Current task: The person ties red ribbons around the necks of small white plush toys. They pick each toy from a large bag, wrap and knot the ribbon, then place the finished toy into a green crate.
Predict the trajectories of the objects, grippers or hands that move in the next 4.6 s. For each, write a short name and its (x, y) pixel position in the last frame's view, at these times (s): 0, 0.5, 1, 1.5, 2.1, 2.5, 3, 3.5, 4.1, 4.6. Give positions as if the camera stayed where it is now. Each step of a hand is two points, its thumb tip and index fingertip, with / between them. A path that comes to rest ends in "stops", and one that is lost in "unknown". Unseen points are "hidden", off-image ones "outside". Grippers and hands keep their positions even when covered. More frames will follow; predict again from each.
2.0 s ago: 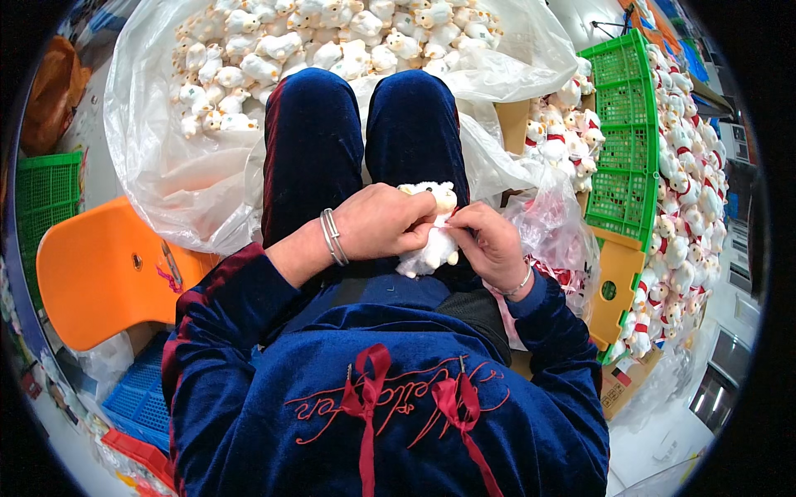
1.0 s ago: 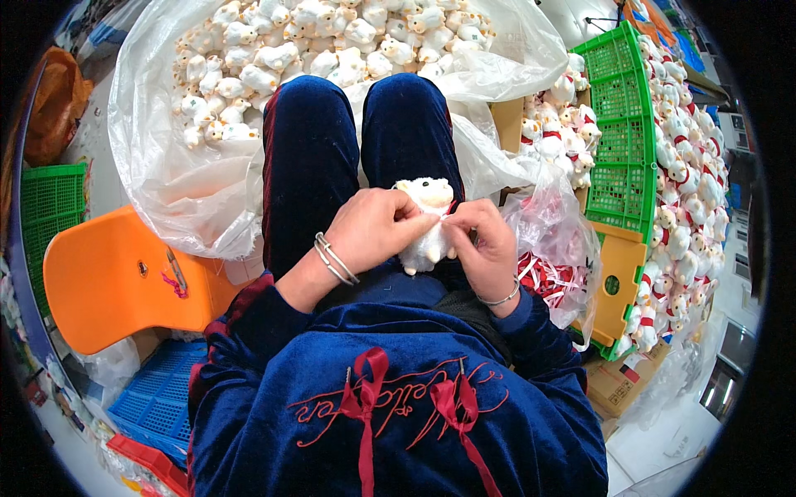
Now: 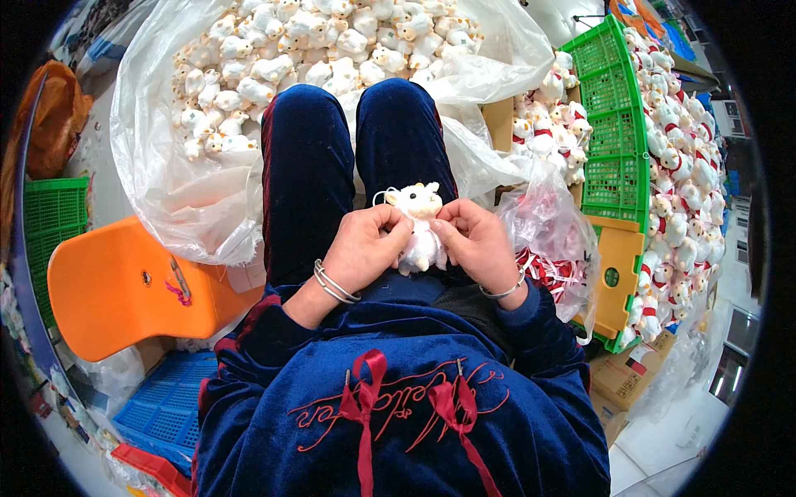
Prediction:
left hand: (412, 225)/(407, 235) (417, 219)/(414, 227) (412, 215)/(410, 233) (409, 217)/(406, 236) (408, 217)/(408, 238) (416, 230)/(410, 237) (415, 236)/(407, 238) (419, 242)/(408, 237) (413, 222)/(415, 237) (400, 227)/(399, 243)

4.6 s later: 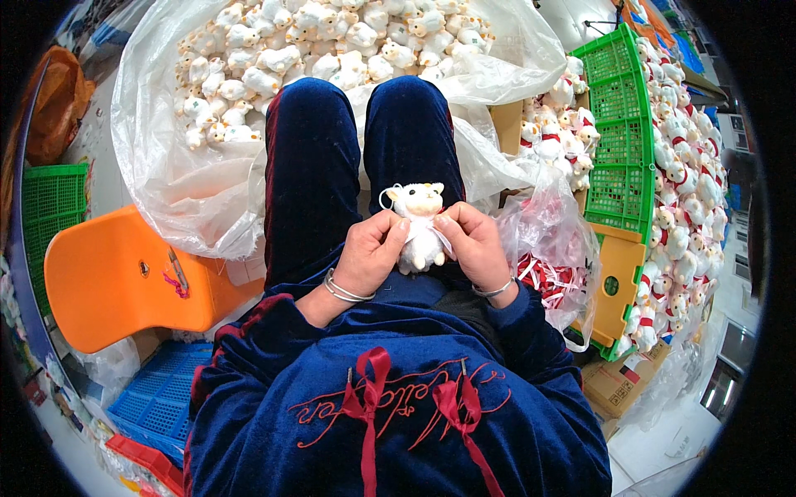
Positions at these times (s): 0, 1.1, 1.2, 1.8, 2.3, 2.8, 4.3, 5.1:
white plush lamb with bow: (420, 226) (396, 186) (399, 187) (399, 184) (392, 183) (394, 181) (403, 176) (426, 175)
red ribbon with white ties: (422, 222) (399, 195) (401, 197) (397, 191) (388, 191) (395, 187) (404, 180) (423, 179)
left hand: (405, 227)/(403, 243) (404, 206)/(373, 199) (404, 206)/(377, 202) (391, 197)/(392, 208) (396, 194)/(392, 194) (386, 181)/(383, 195) (401, 211)/(385, 170) (410, 227)/(402, 173)
right hand: (438, 219)/(438, 232) (424, 198)/(425, 184) (421, 194)/(422, 183) (418, 179)/(417, 185) (408, 180)/(410, 184) (406, 178)/(411, 186) (407, 213)/(419, 169) (433, 212)/(439, 162)

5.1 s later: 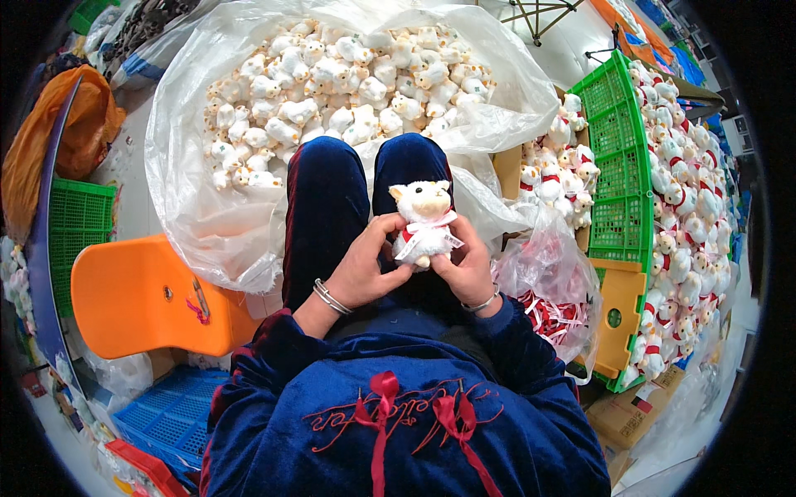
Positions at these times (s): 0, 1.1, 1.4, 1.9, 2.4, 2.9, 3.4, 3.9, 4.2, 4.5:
white plush lamb with bow: (424, 224) (424, 227) (420, 227) (413, 221) (516, 169) hidden hidden hidden hidden hidden
red ribbon with white ties: (422, 227) (420, 218) (420, 223) (409, 224) (515, 147) hidden hidden hidden hidden hidden
left hand: (410, 270)/(403, 222) (416, 259)/(407, 218) (414, 264)/(406, 225) (409, 259)/(401, 216) (406, 248)/(407, 235) (389, 241)/(393, 244) (383, 242)/(388, 244) (275, 170)/(281, 172) (290, 181)/(295, 190) (290, 184)/(290, 188)
right hand: (430, 257)/(436, 212) (425, 255)/(434, 221) (424, 261)/(438, 239) (413, 262)/(434, 226) (517, 187)/(538, 159) (536, 224)/(536, 222) (559, 293)/(554, 302) (541, 296)/(542, 298) (557, 305)/(564, 308) (556, 274)/(561, 280)

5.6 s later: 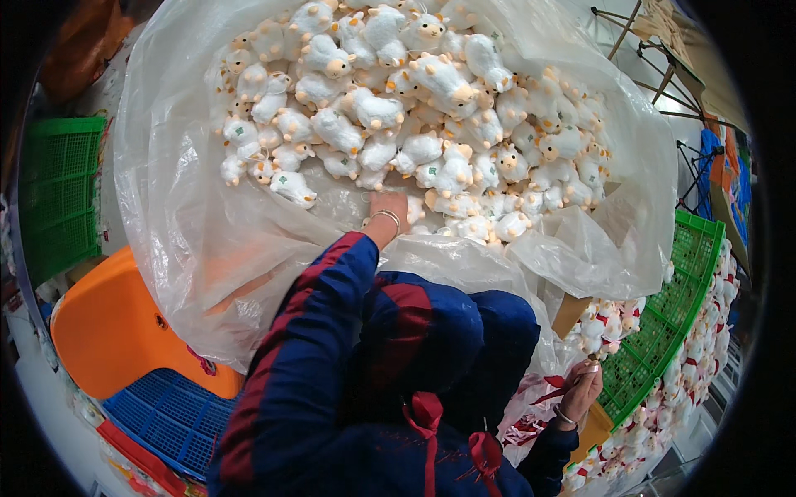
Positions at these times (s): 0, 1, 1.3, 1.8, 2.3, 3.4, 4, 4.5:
white plush lamb: hidden (433, 226) (481, 296) (422, 438) (417, 429) (417, 429) (421, 455) (434, 486)
white plush lamb: hidden hidden (602, 309) outside outside stops
red ribbon with white ties: (556, 383) (560, 369) (571, 352) (514, 423) (479, 378) (659, 380) (497, 440) (432, 457)
red ribbon with white ties: (553, 385) (564, 362) (567, 353) (509, 410) (440, 394) (454, 360) (427, 377) (427, 377)
left hand: (409, 224)/(400, 203) (436, 249)/(432, 224) (494, 363)/(535, 309) (449, 475)/(475, 454) (460, 399)/(464, 387) (453, 374)/(462, 363) (400, 467)/(424, 455) (414, 495)/(435, 492)
right hand: (595, 363)/(579, 375) (572, 353)/(556, 366) (611, 355)/(592, 347) (583, 412)/(553, 406) (546, 366)/(525, 373) (651, 402)/(641, 400) (521, 446)/(515, 434) (437, 466)/(436, 458)

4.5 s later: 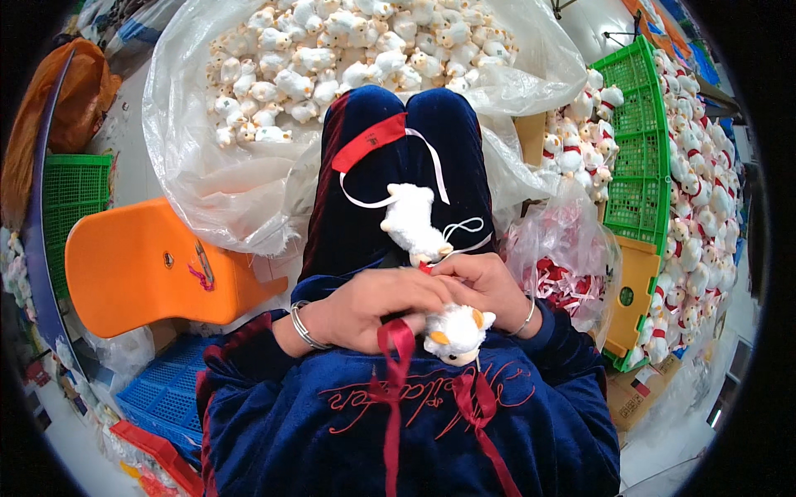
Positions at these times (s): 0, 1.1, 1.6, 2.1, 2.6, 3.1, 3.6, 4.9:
white plush lamb: (454, 331) (445, 321) (449, 320) (450, 319) (448, 282) (439, 254) stops
red ribbon with white ties: (427, 268) (429, 282) (405, 289) (431, 297) (451, 272) (468, 250) (408, 250) (437, 237)
left hand: (422, 329)/(440, 300) (444, 233)/(432, 207) (458, 252)/(459, 251) (412, 309)/(419, 295) (448, 309)/(439, 259) (449, 265)/(444, 248) (429, 262)/(415, 255) (437, 238)/(434, 232)
right hand: (437, 279)/(433, 274) (448, 314)/(431, 290) (450, 312)/(434, 292) (454, 308)/(443, 288) (454, 270)/(452, 259) (464, 256)/(463, 255) (460, 255)/(462, 249) (450, 247)/(452, 242)

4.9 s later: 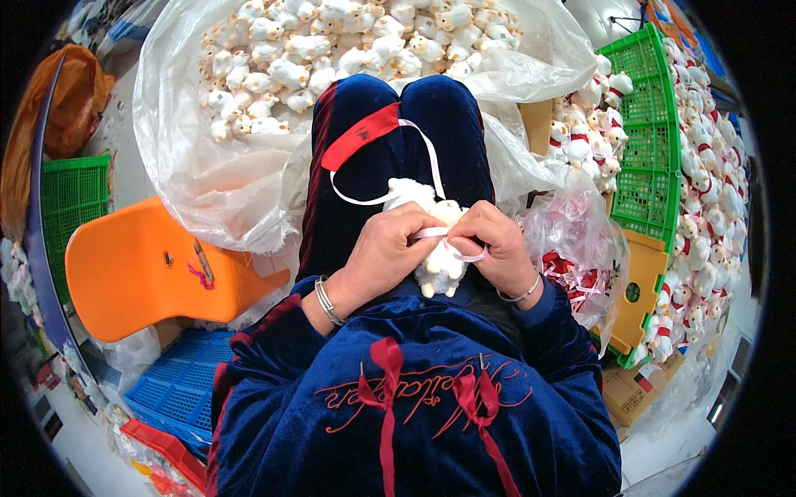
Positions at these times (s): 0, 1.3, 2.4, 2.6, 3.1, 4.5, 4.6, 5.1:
red ribbon with white ties: (438, 234) (443, 216) (456, 233) (458, 232) (449, 237) (458, 234) (458, 235) (460, 242)
left hand: (438, 236)/(435, 228) (454, 231)/(451, 228) (447, 236)/(445, 228) (447, 236)/(445, 228) (449, 238)/(451, 228) (449, 235)/(447, 229) (450, 237)/(448, 231) (451, 247)/(450, 240)
right hand: (452, 245)/(454, 239) (458, 218)/(457, 208) (493, 267)/(484, 271) (478, 258)/(471, 254) (448, 236)/(456, 227) (463, 245)/(465, 236) (458, 236)/(464, 227) (470, 243)/(472, 238)

